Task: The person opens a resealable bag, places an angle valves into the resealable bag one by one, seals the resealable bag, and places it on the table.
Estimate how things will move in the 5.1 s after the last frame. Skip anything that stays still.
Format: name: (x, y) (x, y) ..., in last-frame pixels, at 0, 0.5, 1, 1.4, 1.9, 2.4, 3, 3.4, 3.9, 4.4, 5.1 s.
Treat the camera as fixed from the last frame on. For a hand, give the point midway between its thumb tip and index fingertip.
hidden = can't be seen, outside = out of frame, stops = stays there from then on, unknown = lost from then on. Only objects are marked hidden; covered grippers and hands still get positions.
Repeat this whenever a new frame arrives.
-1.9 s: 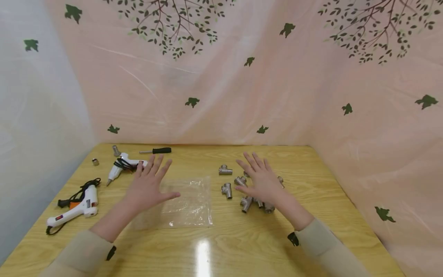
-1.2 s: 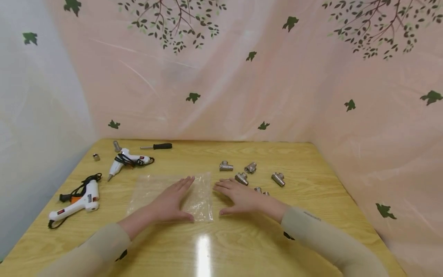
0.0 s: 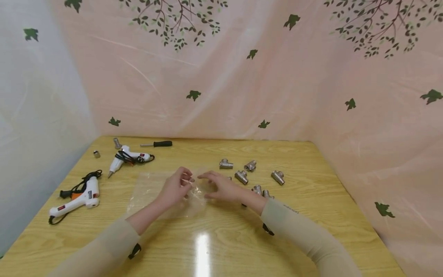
clear resealable plastic bag: (166, 195) (165, 193) (167, 192) (173, 189) (173, 189) (171, 189) (171, 191) (170, 190) (172, 191) (174, 192) (176, 187)
metal angle valve: (246, 201) (246, 201) (246, 201) (246, 201) (246, 201) (246, 201) (245, 199) (238, 191) (208, 179) (199, 186) (192, 190)
right hand: (202, 186) (205, 181) (203, 183) (205, 184) (207, 184) (235, 188) (245, 196) (240, 191) (211, 179) (201, 185) (205, 182)

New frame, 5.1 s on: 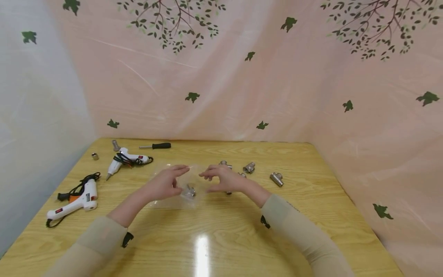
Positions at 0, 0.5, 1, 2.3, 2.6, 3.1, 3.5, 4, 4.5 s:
metal angle valve: (190, 192) (188, 197) (188, 197) (186, 198) stops
metal angle valve: (227, 187) (227, 187) (226, 186) (199, 185) (197, 187) (193, 191) stops
right hand: (203, 183) (215, 178) (225, 187) (198, 186) (196, 187) (203, 183) (226, 180) (251, 188) (254, 195)

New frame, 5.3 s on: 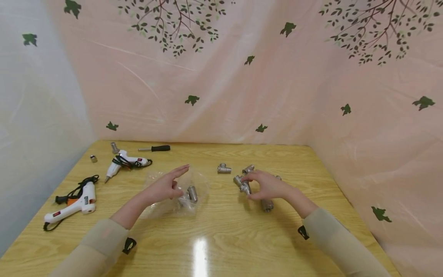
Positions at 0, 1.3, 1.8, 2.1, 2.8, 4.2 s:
metal angle valve: (246, 188) (193, 190) (191, 195) stops
right hand: (244, 189) (193, 190) (192, 193) (202, 186) (244, 183) (263, 203)

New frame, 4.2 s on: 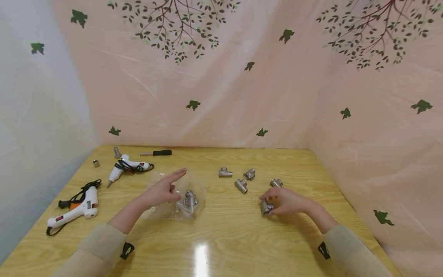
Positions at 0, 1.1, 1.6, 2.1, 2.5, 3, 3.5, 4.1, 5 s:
metal angle valve: (266, 206) (226, 179) (201, 185) (191, 188) (189, 190) stops
right hand: (264, 207) (223, 181) (199, 186) (189, 189) (189, 188) (203, 180) (232, 177) (242, 184) (238, 185)

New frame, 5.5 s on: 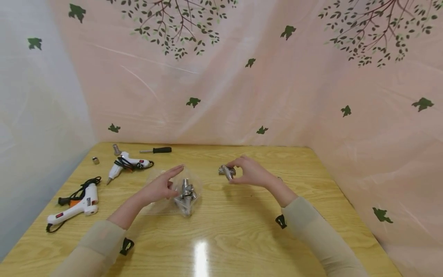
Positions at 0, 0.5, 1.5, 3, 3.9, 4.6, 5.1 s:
metal angle valve: (228, 172) (206, 177) (186, 193) hidden hidden hidden hidden
metal angle valve: (225, 170) (225, 170) (225, 170) (225, 170) (224, 170) (218, 170) (200, 179)
right hand: (228, 174) (204, 179) (185, 197) (228, 169) (228, 172) (223, 170) (204, 179)

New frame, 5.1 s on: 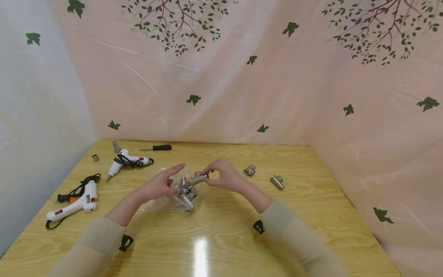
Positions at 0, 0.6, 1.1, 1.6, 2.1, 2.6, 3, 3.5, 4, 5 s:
metal angle valve: (199, 178) (183, 186) (183, 187) hidden hidden hidden hidden hidden hidden hidden
metal angle valve: (277, 182) (277, 182) (277, 182) (277, 182) (277, 182) (277, 182) (277, 182) (278, 183) (278, 181) (251, 173)
right hand: (204, 177) (186, 188) (190, 185) (216, 175) (252, 168) (279, 173) (282, 181) (279, 185) (280, 182) (254, 173)

